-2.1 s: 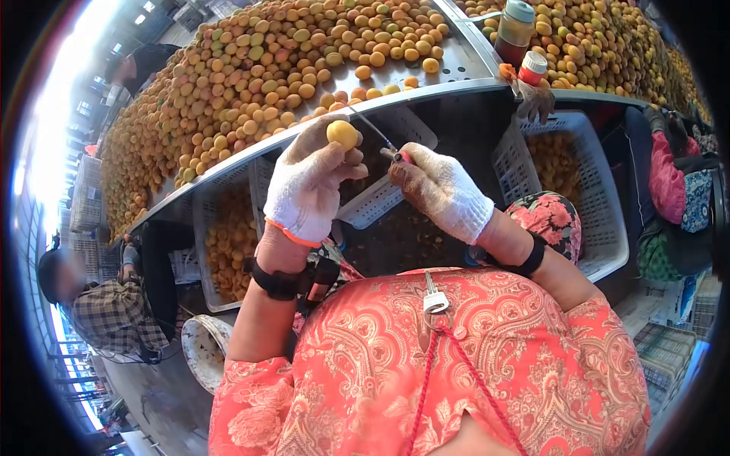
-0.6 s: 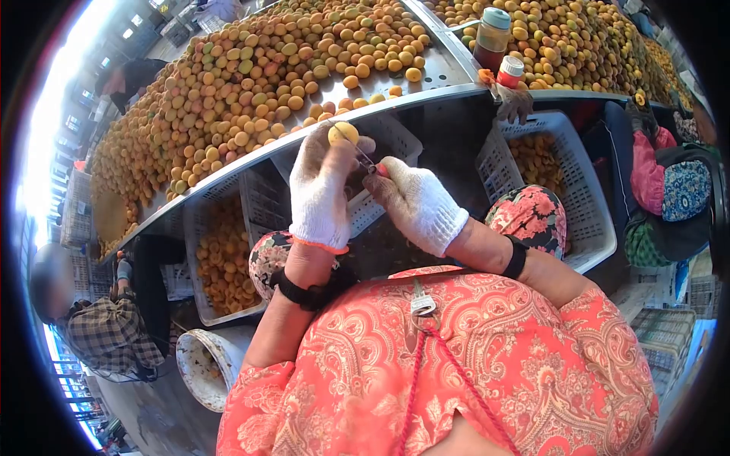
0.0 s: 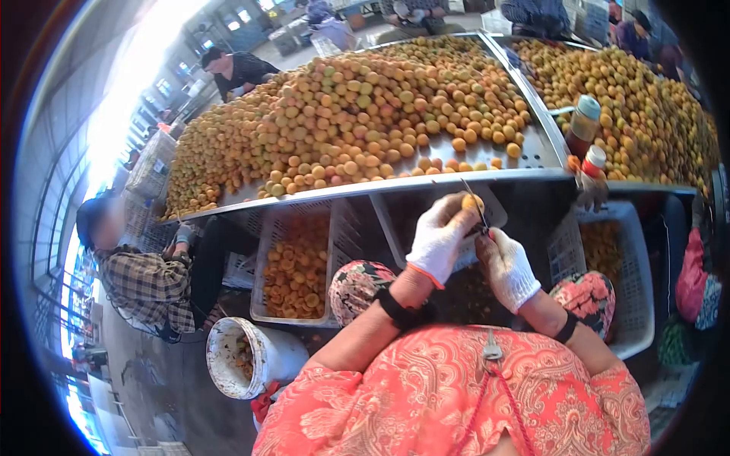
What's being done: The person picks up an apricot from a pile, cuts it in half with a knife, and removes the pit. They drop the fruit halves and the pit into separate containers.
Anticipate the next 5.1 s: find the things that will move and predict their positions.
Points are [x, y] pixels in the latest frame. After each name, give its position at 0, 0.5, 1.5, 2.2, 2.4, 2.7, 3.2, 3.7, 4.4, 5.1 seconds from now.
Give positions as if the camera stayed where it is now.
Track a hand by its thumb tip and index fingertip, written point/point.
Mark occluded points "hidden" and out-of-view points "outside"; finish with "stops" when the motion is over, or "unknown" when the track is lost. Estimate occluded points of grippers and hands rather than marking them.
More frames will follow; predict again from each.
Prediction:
red-handled curved knife: [484, 226] [479, 222] [516, 193] [504, 193] [499, 194] [503, 196] [498, 198] [489, 206] [517, 194] [499, 200]
yellow apricot: [472, 204] [470, 207] [496, 217] [491, 212] [488, 213] [486, 223] [473, 234] [476, 229] stops
left hand: [469, 207]/[476, 200] [460, 199]/[478, 206] [493, 225]/[501, 215] [489, 218]/[492, 194] [486, 212]/[492, 193] [478, 208]/[491, 213] [469, 216]/[477, 210] [476, 228]/[480, 206] [459, 213]/[477, 213] [478, 236]/[481, 213]
right hand: [479, 240]/[479, 247] [476, 233]/[476, 232] [505, 209]/[504, 215] [492, 203]/[487, 205] [489, 204]/[490, 208] [486, 213]/[493, 217] [485, 218]/[490, 212] [477, 230]/[475, 224] [502, 211]/[493, 211] [484, 230]/[492, 210]

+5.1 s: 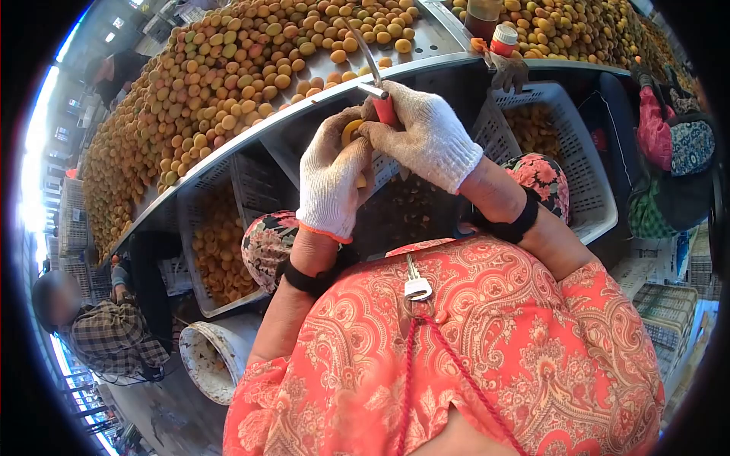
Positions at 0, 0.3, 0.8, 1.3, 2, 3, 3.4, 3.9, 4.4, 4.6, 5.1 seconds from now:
red-handled curved knife: [378, 91] [371, 97] [459, 69] [447, 122] [446, 94] [405, 99] [417, 102] [409, 97] [408, 97] [403, 94] [374, 85]
yellow apricot: [355, 133] [358, 133] [346, 133] [342, 134] [349, 142] [253, 146] hidden hidden hidden hidden hidden
yellow-orange apricot: [317, 83] [317, 83] [317, 83] [317, 83] [317, 83] [317, 83] [317, 83] [317, 83] [308, 82] [306, 83] [297, 81]
left hand: [363, 141]/[362, 114] [363, 141]/[362, 113] [359, 141]/[357, 116] [359, 141]/[352, 125] [361, 148]/[365, 127] [257, 139]/[260, 131] [170, 194]/[159, 196] [311, 90]/[317, 81] [311, 83]/[312, 82] [307, 82]/[307, 79] [296, 89]/[300, 63]
right hand: [367, 132]/[374, 106] [366, 135]/[370, 112] [397, 78]/[396, 90] [374, 132]/[371, 125] [401, 86]/[390, 109] [374, 95]/[372, 106] [385, 108]/[384, 111] [384, 108]/[383, 108] [380, 110]/[381, 112] [377, 106]/[377, 108] [374, 110]/[371, 112]

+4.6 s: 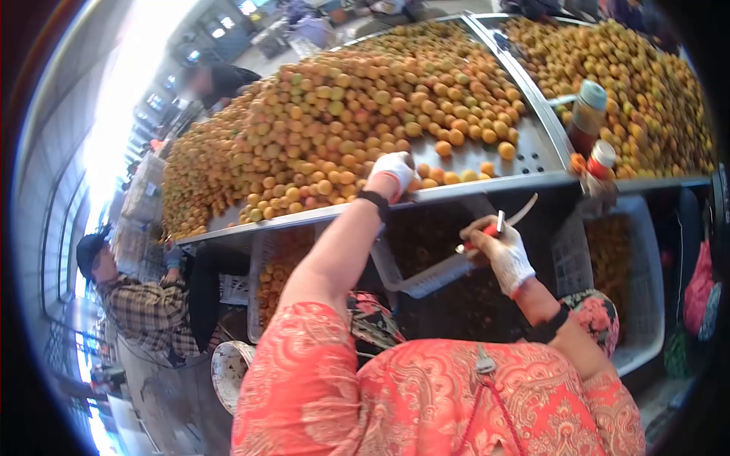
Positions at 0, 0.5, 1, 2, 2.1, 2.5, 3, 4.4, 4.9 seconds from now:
red-handled curved knife: [498, 226] [475, 229] [450, 270] [447, 263] [453, 263] [452, 262] [452, 257] [486, 233] [478, 235]
yellow-orange apricot: [407, 171] [404, 213] [421, 248] [431, 239] [434, 240] [437, 234] [446, 240] [472, 264] [466, 274]
left hand: [408, 171]/[409, 166] [402, 224]/[410, 189] [418, 265]/[425, 222] [415, 239]/[432, 226] [422, 239]/[440, 228] [414, 227]/[444, 229] [423, 231]/[451, 241] [469, 272]/[476, 264] [460, 270]/[474, 286]
right hand: [472, 233]/[471, 234] [469, 256]/[465, 254] [450, 292]/[455, 295] [442, 282]/[452, 278] [445, 283]/[456, 277] [448, 282]/[455, 274] [450, 276]/[454, 268] [476, 253]/[485, 249] [465, 256]/[468, 256]

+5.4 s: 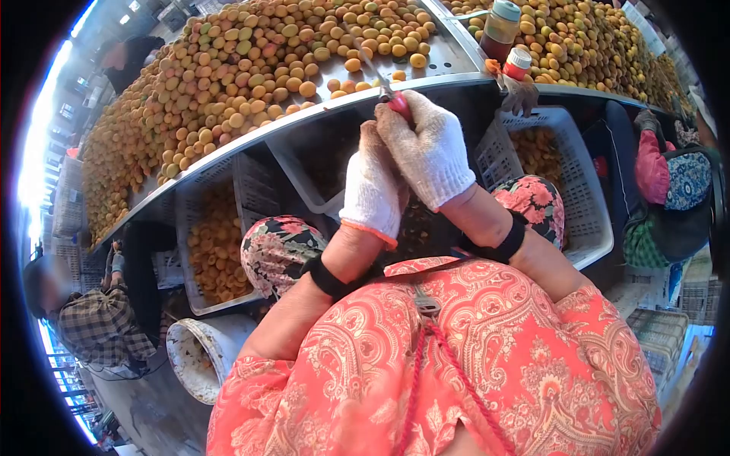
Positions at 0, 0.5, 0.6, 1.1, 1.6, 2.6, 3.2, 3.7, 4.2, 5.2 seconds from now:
red-handled curved knife: [388, 93] [361, 117] [359, 120] [437, 69] [463, 58] [471, 104] [450, 127] [459, 100] [465, 66] [467, 64]
yellow-orange apricot: hidden hidden hidden [376, 132] [362, 142] [366, 156] [368, 157] [371, 158] [382, 158] [381, 149]
left hand: [358, 124]/[391, 118] [366, 124]/[404, 143] [366, 127]/[399, 149] [354, 112]/[392, 130] [341, 127]/[380, 124] [353, 132]/[365, 150] [358, 137]/[369, 150] [361, 133]/[363, 155] [364, 129]/[378, 153] [358, 118]/[388, 140]
right hand: [379, 113]/[388, 115] [370, 134]/[383, 125] [369, 135]/[384, 124] [418, 78]/[405, 90] [431, 73]/[410, 77] [397, 106]/[385, 119] [376, 131]/[372, 130] [392, 102]/[394, 130] [418, 55]/[409, 83] [426, 46]/[436, 94]

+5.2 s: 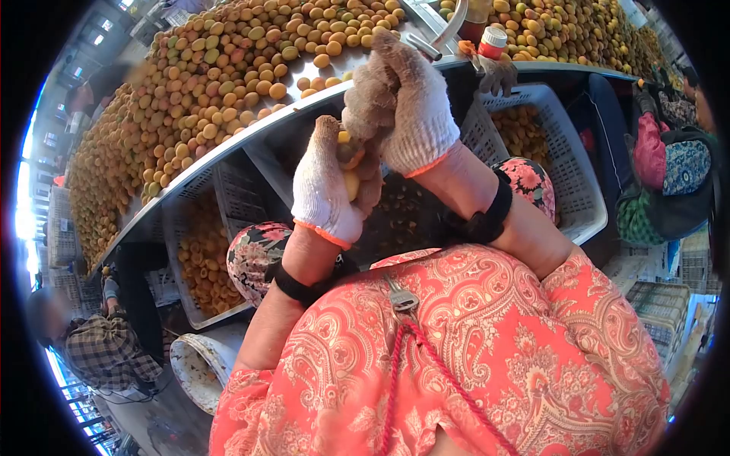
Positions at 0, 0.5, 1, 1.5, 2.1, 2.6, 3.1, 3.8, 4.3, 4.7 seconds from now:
red-handled curved knife: [429, 48] [388, 74] [382, 108] [386, 104] [349, 117] [323, 150] [321, 155] [329, 138] [331, 133] [337, 129]
yellow-orange apricot: [348, 148] [290, 178] hidden hidden hidden hidden hidden hidden hidden hidden
red-blushed orange apricot: [303, 83] [303, 83] [303, 83] [314, 86] [305, 99] [278, 130] [275, 130] [304, 118] [309, 112] [290, 116]
left hand: [320, 119]/[355, 138] [291, 146]/[296, 151] [184, 130]/[184, 127] [314, 91]/[306, 90] [313, 110]/[312, 85] [287, 143]/[280, 117] [291, 141]/[266, 120] [298, 116]/[309, 109] [295, 110]/[317, 107] [284, 115]/[304, 117]
right hand: [382, 34]/[397, 84] [362, 84]/[371, 87] [368, 122]/[370, 124] [377, 117]/[381, 122] [349, 133]/[357, 142] [322, 171]/[337, 177] [312, 177]/[334, 178] [321, 155]/[327, 153] [328, 154]/[334, 146] [333, 146]/[336, 139]

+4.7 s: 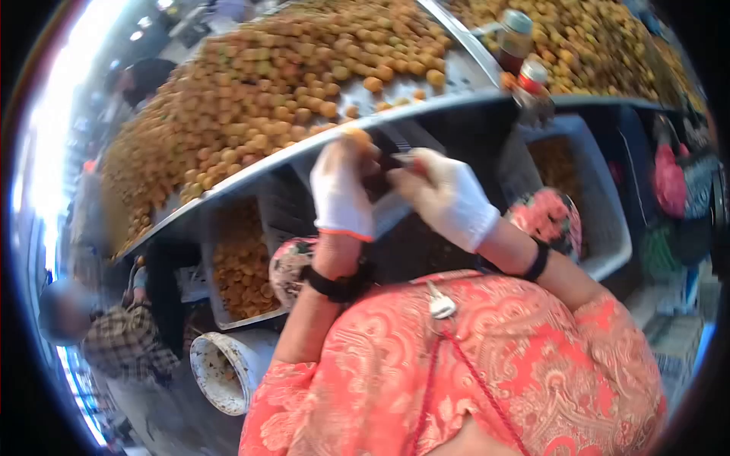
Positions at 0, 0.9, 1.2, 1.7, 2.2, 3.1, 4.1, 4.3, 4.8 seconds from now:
red-handled curved knife: [403, 158] [416, 123] [418, 121] [412, 124] [427, 120] [440, 118] [479, 131] [474, 142] [470, 150]
red-blushed orange apricot: [357, 140] [403, 148] hidden hidden hidden [405, 166] [393, 176] [394, 178] [402, 196]
left hand: [353, 139]/[371, 143] [409, 157]/[404, 135] [412, 157]/[422, 150] [397, 149]/[419, 152] [407, 157]/[425, 162] [374, 143]/[407, 175] [371, 155]/[406, 171] [372, 152]/[400, 172] [388, 163]/[395, 191]
right hand: [400, 174]/[400, 167] [406, 132]/[413, 148] [401, 131]/[414, 146] [394, 142]/[410, 141] [409, 132]/[413, 143] [424, 134]/[426, 143] [419, 146]/[417, 146] [408, 155]/[408, 157] [406, 169]/[399, 171]

